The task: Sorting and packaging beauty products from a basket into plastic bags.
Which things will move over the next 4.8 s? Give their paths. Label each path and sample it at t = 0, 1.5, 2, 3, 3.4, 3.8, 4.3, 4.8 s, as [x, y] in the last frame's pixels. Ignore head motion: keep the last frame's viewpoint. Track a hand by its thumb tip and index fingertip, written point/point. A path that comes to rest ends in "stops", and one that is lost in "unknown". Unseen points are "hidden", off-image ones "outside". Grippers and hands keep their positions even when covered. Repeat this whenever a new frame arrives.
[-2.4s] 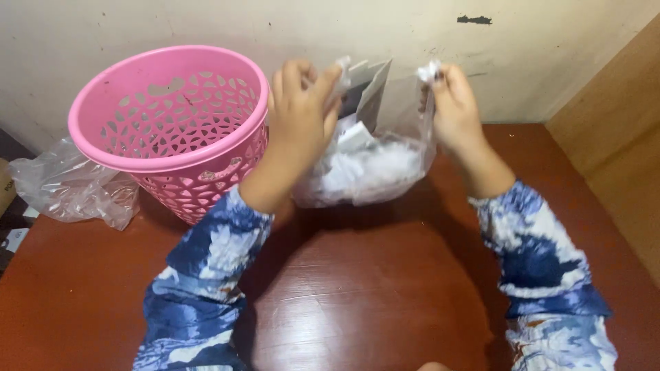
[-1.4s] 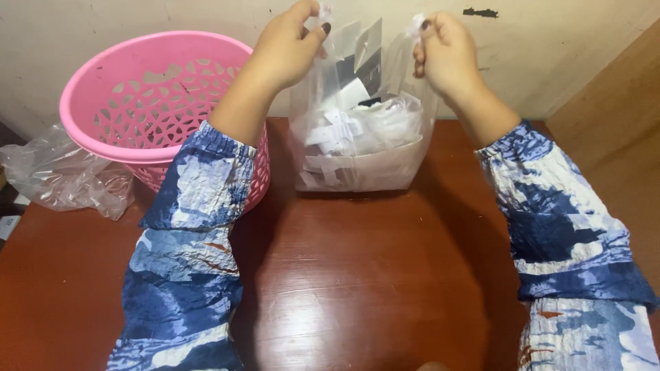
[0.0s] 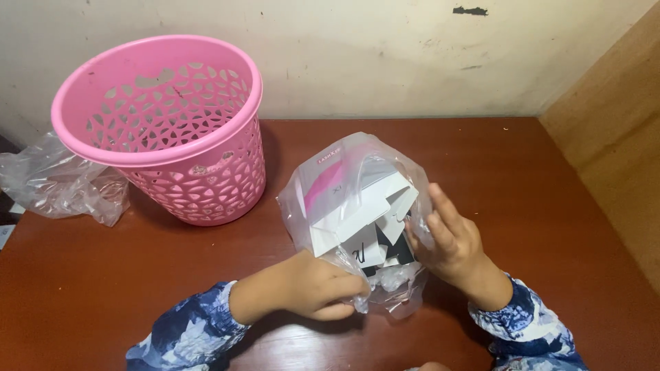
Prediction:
clear plastic bag filled with beauty product packaging: [353, 211] [337, 176] [337, 169] [339, 165] stops
left hand: [350, 302]/[358, 293] [342, 236]/[339, 190] [336, 218]/[340, 204] [336, 221]/[333, 206] [341, 220]/[330, 199] [335, 225]/[333, 200] [333, 236]/[334, 206] [339, 227]/[337, 227]
right hand: [411, 218]/[427, 213] [367, 223]/[363, 206] [355, 218]/[353, 198] [354, 218]/[349, 192] [355, 212]/[351, 193] [356, 215]/[351, 193] [365, 205]/[354, 196] [364, 205]/[354, 196]

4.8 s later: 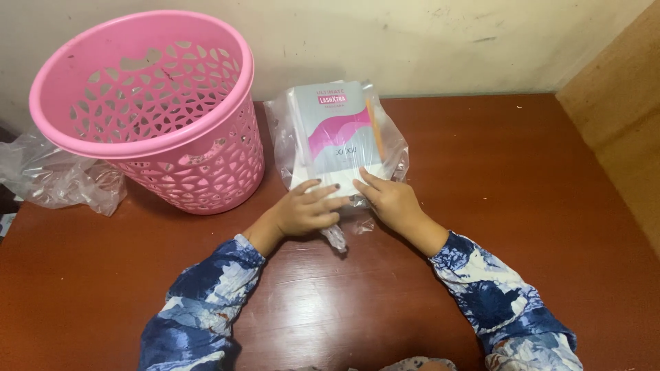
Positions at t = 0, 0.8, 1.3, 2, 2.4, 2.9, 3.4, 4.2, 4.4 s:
clear plastic bag filled with beauty product packaging: [337, 144] [327, 143] [329, 137] [331, 135] [347, 136] [340, 134] stops
left hand: [338, 214]/[336, 215] [348, 200]/[354, 194] [334, 182]/[332, 181] [348, 190]/[336, 179] [352, 195]/[337, 185] [347, 195]/[345, 193] [348, 200]/[346, 195] [341, 181]/[347, 164] [335, 179]/[341, 152]
right hand: [364, 191]/[354, 182] [363, 199]/[359, 190] [382, 191]/[398, 162] [360, 209]/[362, 205] [358, 162]/[347, 167] [341, 195]/[337, 165] [342, 181]/[332, 171] [352, 173]/[348, 175] [347, 185]/[346, 188]

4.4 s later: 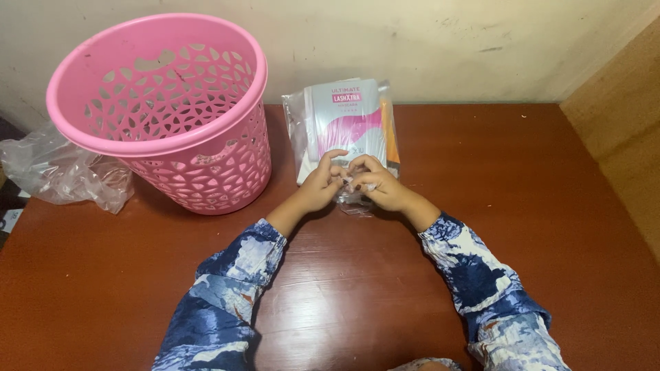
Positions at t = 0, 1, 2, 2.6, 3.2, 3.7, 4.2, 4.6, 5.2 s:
clear plastic bag filled with beauty product packaging: [343, 138] [340, 136] [334, 132] stops
left hand: [341, 181]/[347, 154] [334, 173]/[326, 132] [338, 173]/[339, 161] [348, 195]/[348, 169] [364, 202]/[360, 200] [352, 196]/[351, 195] [347, 186]/[346, 185] [355, 190]/[349, 186] [331, 182]/[344, 162]
right hand: [353, 187]/[352, 190] [351, 172]/[350, 170] [346, 178]/[346, 172] [358, 170]/[352, 163] [370, 164]/[363, 160] [352, 172]/[358, 167] [352, 190]/[344, 161] [354, 172]/[349, 159] [351, 187]/[347, 186]

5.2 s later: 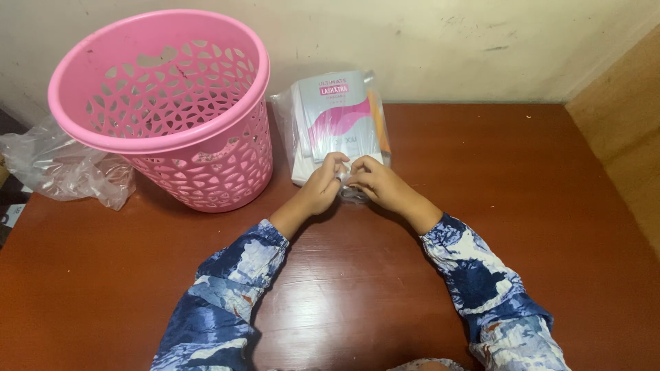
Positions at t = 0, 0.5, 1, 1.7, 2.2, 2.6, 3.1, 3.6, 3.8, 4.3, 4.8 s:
clear plastic bag filled with beauty product packaging: [334, 133] [335, 134] [333, 133] [335, 137] [339, 147] [342, 148] [342, 147] [343, 147] [342, 147] [343, 152] [347, 161]
left hand: [335, 182]/[348, 161] [345, 176]/[355, 162] [347, 175]/[359, 167] [341, 166]/[337, 165] [326, 159]/[322, 158] [330, 174]/[331, 160] [338, 169]/[342, 161] [335, 165]/[339, 157] [340, 168]/[344, 164] [349, 171]/[348, 177] [350, 176]/[350, 181]
right hand: [355, 187]/[351, 185] [359, 176]/[365, 184] [358, 176]/[364, 185] [359, 178]/[373, 186] [374, 202]/[391, 208] [375, 206]/[396, 205] [372, 211]/[392, 207] [383, 222]/[396, 210] [378, 216]/[392, 205] [377, 213]/[375, 212] [367, 228]/[370, 227]

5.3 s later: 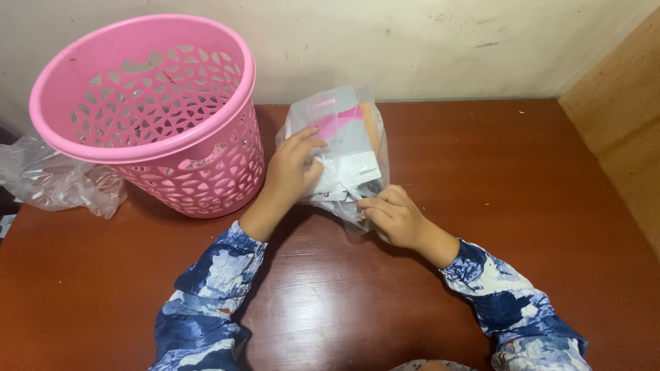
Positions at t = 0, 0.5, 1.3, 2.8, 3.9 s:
clear plastic bag filled with beauty product packaging: [336, 154] [335, 148] [327, 142] [320, 138] [321, 132]
left hand: [313, 160]/[323, 147] [303, 156]/[316, 143] [305, 157]/[310, 145] [345, 170]/[342, 171] [348, 169]/[352, 145]
right hand: [362, 214]/[363, 213] [364, 209]/[367, 211] [350, 184]/[347, 190] [362, 188]/[372, 180] [357, 161]/[352, 162]

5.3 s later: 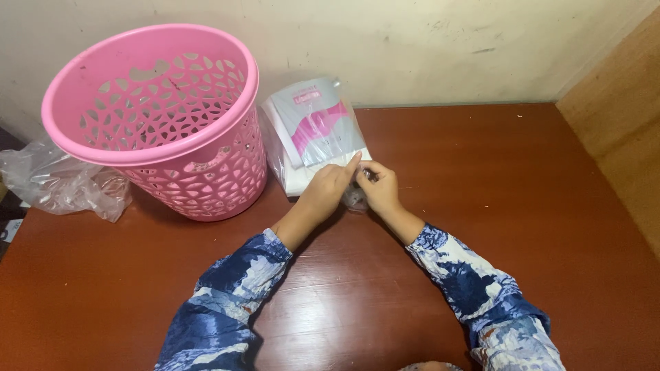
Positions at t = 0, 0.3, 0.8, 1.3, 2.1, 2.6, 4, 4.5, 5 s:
clear plastic bag filled with beauty product packaging: [316, 138] [315, 139] [311, 141] [313, 139] [319, 142] [320, 137] [351, 136] [452, 116] [336, 214]
left hand: [353, 176]/[362, 153] [345, 173]/[348, 142] [340, 175]/[339, 157] [348, 181]/[346, 170] [341, 181]/[352, 170] [335, 171]/[347, 162] [335, 210]/[345, 194] [304, 231]/[311, 214] [293, 261]/[298, 246]
right hand: [352, 174]/[352, 167] [354, 170]/[356, 158] [351, 182]/[347, 180] [352, 181]/[356, 178] [348, 184]/[345, 184] [345, 187]/[344, 188] [370, 180]/[353, 148] [476, 139]/[462, 120] [358, 269]/[343, 242]

